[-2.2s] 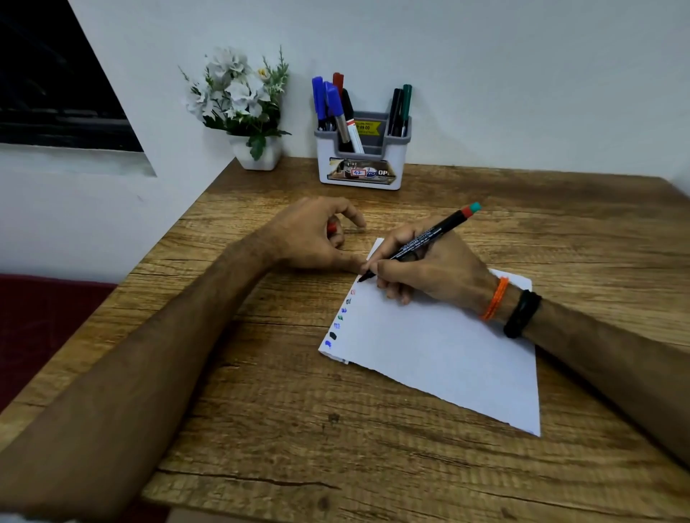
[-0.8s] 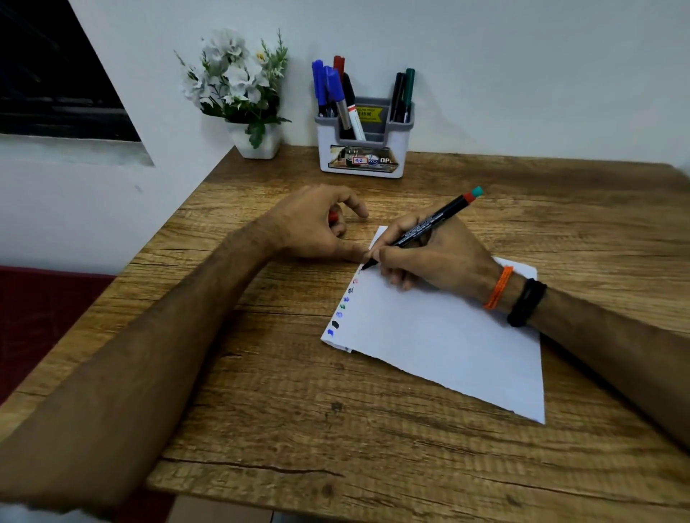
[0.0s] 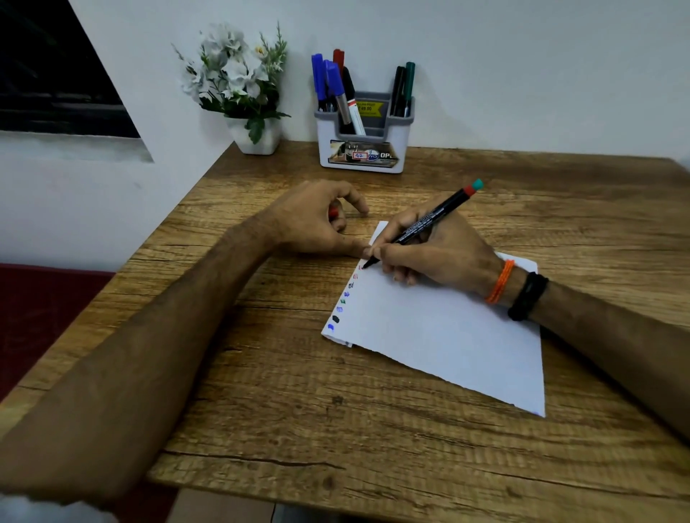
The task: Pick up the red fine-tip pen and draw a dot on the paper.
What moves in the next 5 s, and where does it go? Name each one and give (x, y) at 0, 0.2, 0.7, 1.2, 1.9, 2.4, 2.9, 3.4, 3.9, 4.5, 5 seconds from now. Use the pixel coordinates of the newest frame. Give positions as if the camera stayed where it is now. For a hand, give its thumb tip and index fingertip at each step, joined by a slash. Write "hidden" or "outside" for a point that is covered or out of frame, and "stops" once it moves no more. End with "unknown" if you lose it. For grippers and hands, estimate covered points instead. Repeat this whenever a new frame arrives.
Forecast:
red fine-tip pen: (425, 223) (425, 222) (441, 203) (450, 184) (414, 185) (402, 188) (402, 183) (380, 178) (386, 138) outside (328, 28)
red pen cap: (333, 212) (333, 213) (330, 211) (351, 187) (359, 186) (353, 185) (353, 179) (370, 132) (389, 85) outside outside
left hand: (374, 250)/(369, 212) (374, 249)/(369, 211) (371, 236)/(365, 207) (355, 193)/(369, 185) (373, 183)/(376, 173) (367, 171)/(376, 183) (368, 166)/(373, 171) (379, 138)/(342, 105) (362, 133)/(344, 134) (364, 197)/(348, 180) (365, 198)/(346, 181)
right hand: (377, 250)/(374, 253) (377, 250)/(373, 252) (385, 218)/(385, 218) (431, 178)/(401, 176) (422, 172)/(411, 176) (410, 186)/(406, 183) (412, 180)/(406, 178) (380, 210)/(396, 75) (371, 152)/(395, 30) outside (320, 39)/outside

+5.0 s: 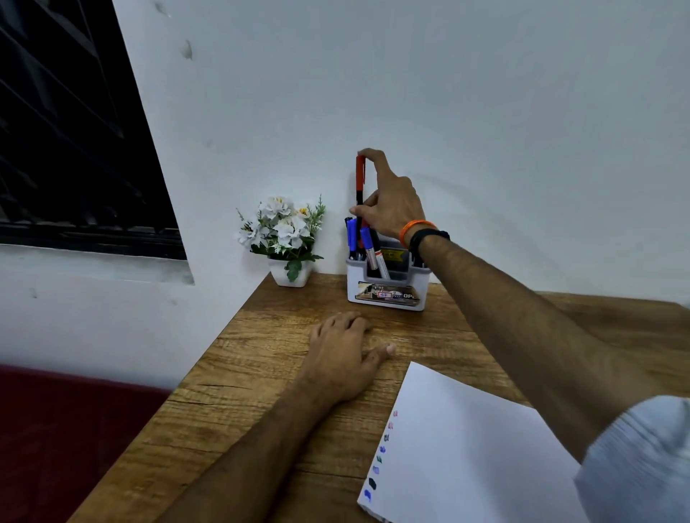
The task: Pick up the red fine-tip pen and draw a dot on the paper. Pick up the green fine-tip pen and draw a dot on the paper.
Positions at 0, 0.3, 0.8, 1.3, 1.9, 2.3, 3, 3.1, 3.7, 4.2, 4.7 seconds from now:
red fine-tip pen: (360, 202) (361, 225) (364, 229) (364, 229) (365, 228) (365, 228) hidden hidden hidden hidden hidden
red pen cap: (360, 173) (358, 199) (364, 224) (364, 224) (365, 224) (365, 224) hidden hidden hidden hidden hidden
green fine-tip pen: hidden hidden hidden hidden (422, 254) (424, 240) (436, 350) (437, 359) (422, 323) (434, 337) (439, 335)
green pen cap: hidden hidden hidden hidden (428, 238) (432, 221) (417, 323) (414, 337) (388, 346) (406, 364) (405, 362)
left hand: (392, 342)/(372, 320) (392, 341)/(372, 319) (391, 342)/(371, 319) (391, 342)/(373, 320) (391, 342)/(374, 320) (390, 342)/(372, 321) (414, 346)/(402, 307) (415, 353)/(411, 310) (406, 341)/(406, 338) (431, 355)/(439, 364) (442, 352)/(444, 351)
right hand: (354, 210)/(362, 154) (361, 209)/(358, 193) (364, 208)/(363, 211) (417, 223)/(416, 221) (423, 239)/(433, 241) (423, 220)/(429, 227) (411, 322)/(418, 320) (412, 333)/(421, 329) (432, 325)/(430, 324) (412, 334)/(419, 344) (427, 334)/(420, 326)

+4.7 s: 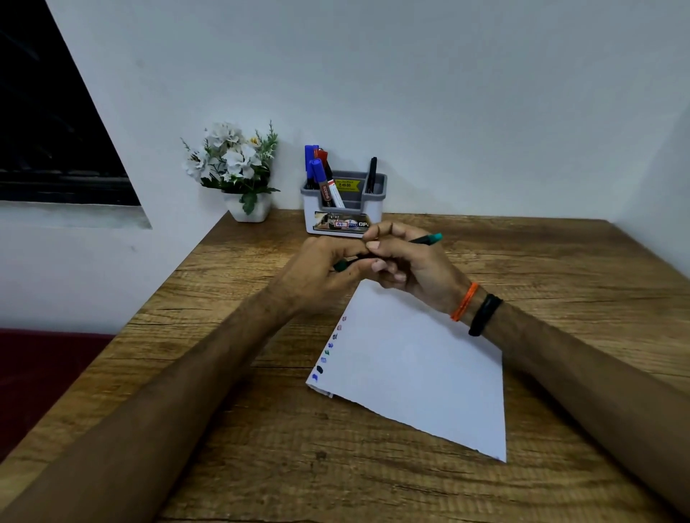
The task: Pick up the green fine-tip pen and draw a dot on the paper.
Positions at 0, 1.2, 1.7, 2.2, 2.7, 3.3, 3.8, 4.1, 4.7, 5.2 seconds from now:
green fine-tip pen: (388, 251) (399, 274) (398, 276) (397, 275) (398, 274) (398, 275) (398, 273) (399, 271) (416, 250) (411, 245)
green pen cap: (345, 264) (319, 272) (318, 272) (318, 271) (318, 271) (319, 273) (319, 272) (319, 272) (320, 255) (332, 251)
left hand: (384, 258)/(388, 260) (356, 297)/(347, 272) (355, 298)/(346, 272) (354, 296)/(347, 272) (356, 297)/(347, 272) (356, 298)/(346, 273) (356, 298)/(347, 273) (356, 298)/(346, 273) (337, 263)/(343, 255) (341, 258)/(345, 248)
right hand: (371, 245)/(366, 239) (362, 297)/(356, 298) (360, 299)/(354, 301) (361, 298)/(355, 300) (364, 298)/(357, 300) (364, 300)/(356, 302) (364, 298)/(358, 300) (364, 295)/(363, 298) (370, 254)/(373, 256) (401, 241)/(373, 239)

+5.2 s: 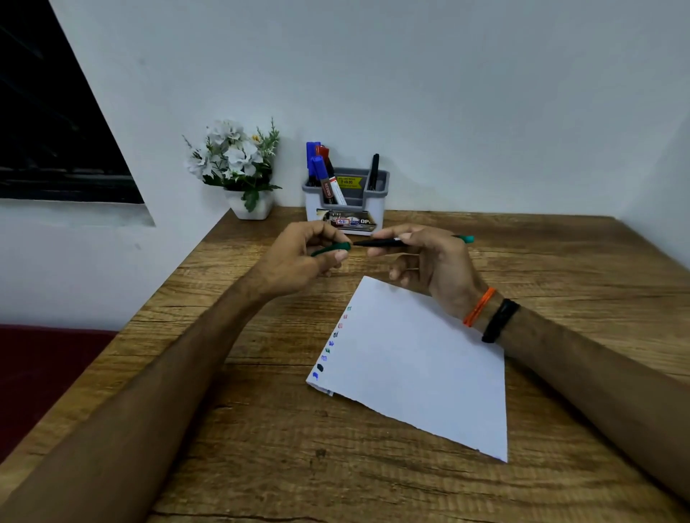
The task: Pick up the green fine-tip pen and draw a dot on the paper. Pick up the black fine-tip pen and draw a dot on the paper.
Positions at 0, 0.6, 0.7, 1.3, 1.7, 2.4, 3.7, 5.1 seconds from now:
green fine-tip pen: (413, 242) (375, 246) (372, 246) (370, 249) (362, 247) (347, 210) (312, 134) (314, 153)
green pen cap: (333, 248) (332, 247) (329, 247) (333, 247) (327, 229) (345, 171) (310, 107) (313, 149)
left hand: (342, 255)/(347, 245) (347, 251)/(350, 244) (344, 249)/(346, 244) (345, 247)/(347, 245) (343, 244)/(328, 218) (337, 219)/(326, 211) (339, 257)/(329, 242) (339, 257)/(329, 244)
right hand: (403, 238)/(374, 236) (383, 241)/(374, 241) (381, 241)/(376, 242) (378, 244)/(377, 249) (370, 256)/(374, 240) (340, 222)/(344, 137) (313, 136)/(310, 87) (384, 159)/(377, 154)

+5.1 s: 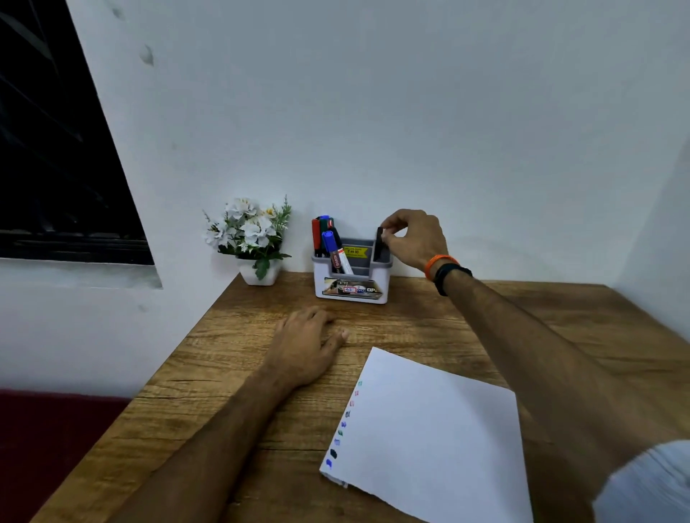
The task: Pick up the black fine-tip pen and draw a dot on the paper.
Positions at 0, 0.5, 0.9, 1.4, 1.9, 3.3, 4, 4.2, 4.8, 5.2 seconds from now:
black fine-tip pen: (377, 254) (377, 253) (377, 232) (395, 287) (382, 331) (397, 332) (418, 340) (417, 342) (410, 343) (409, 345)
black pen cap: (379, 239) (379, 238) (377, 213) (362, 254) (348, 313) (355, 335) (325, 337) stops
left hand: (347, 328)/(336, 313) (347, 328)/(336, 310) (347, 329)/(336, 311) (345, 288)/(346, 287) (346, 313)/(348, 306) (382, 335)/(391, 345) (362, 351)/(353, 336) (366, 354)/(355, 338) (369, 362)/(355, 337) (369, 362)/(355, 338)
right hand: (388, 234)/(381, 230) (367, 235)/(383, 237) (375, 215)/(381, 216) (361, 262)/(364, 257) (375, 341)/(382, 327) (374, 323)/(388, 331) (377, 342)/(372, 351) (377, 350)/(370, 356) (374, 360)/(368, 365) (375, 364)/(369, 367)

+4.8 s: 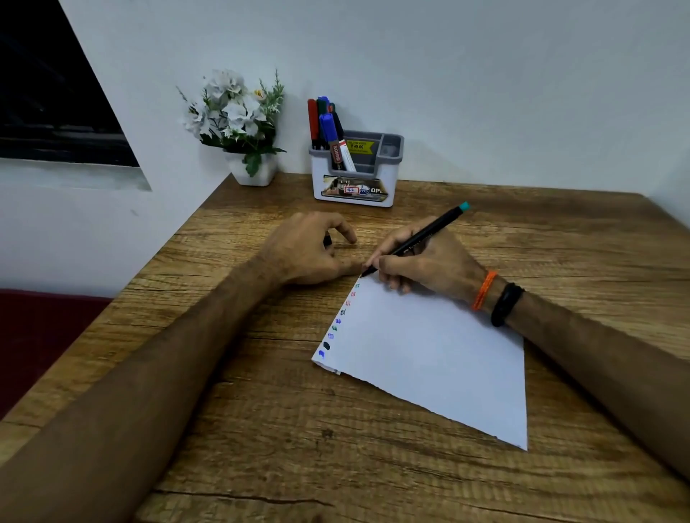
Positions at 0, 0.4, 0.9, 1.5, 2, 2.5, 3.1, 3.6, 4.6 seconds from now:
black fine-tip pen: (417, 237) (416, 239) (416, 239) (416, 239) (417, 238) (425, 230) (430, 211) (422, 211) (383, 213)
black pen cap: (327, 240) (326, 239) (326, 239) (327, 239) (327, 239) (327, 239) (330, 214) (341, 217) (339, 210)
left hand: (370, 262)/(357, 237) (370, 262)/(356, 238) (368, 262)/(355, 240) (370, 264)/(356, 239) (371, 263)/(356, 240) (373, 265)/(356, 240) (343, 219)/(358, 213) (355, 227)/(360, 213) (352, 204)/(352, 213)
right hand: (375, 259)/(369, 263) (376, 262)/(369, 266) (376, 262)/(369, 264) (376, 264)/(370, 267) (377, 261)/(372, 267) (383, 247)/(377, 253) (409, 204)/(386, 205) (401, 204)/(398, 209) (394, 206)/(399, 213)

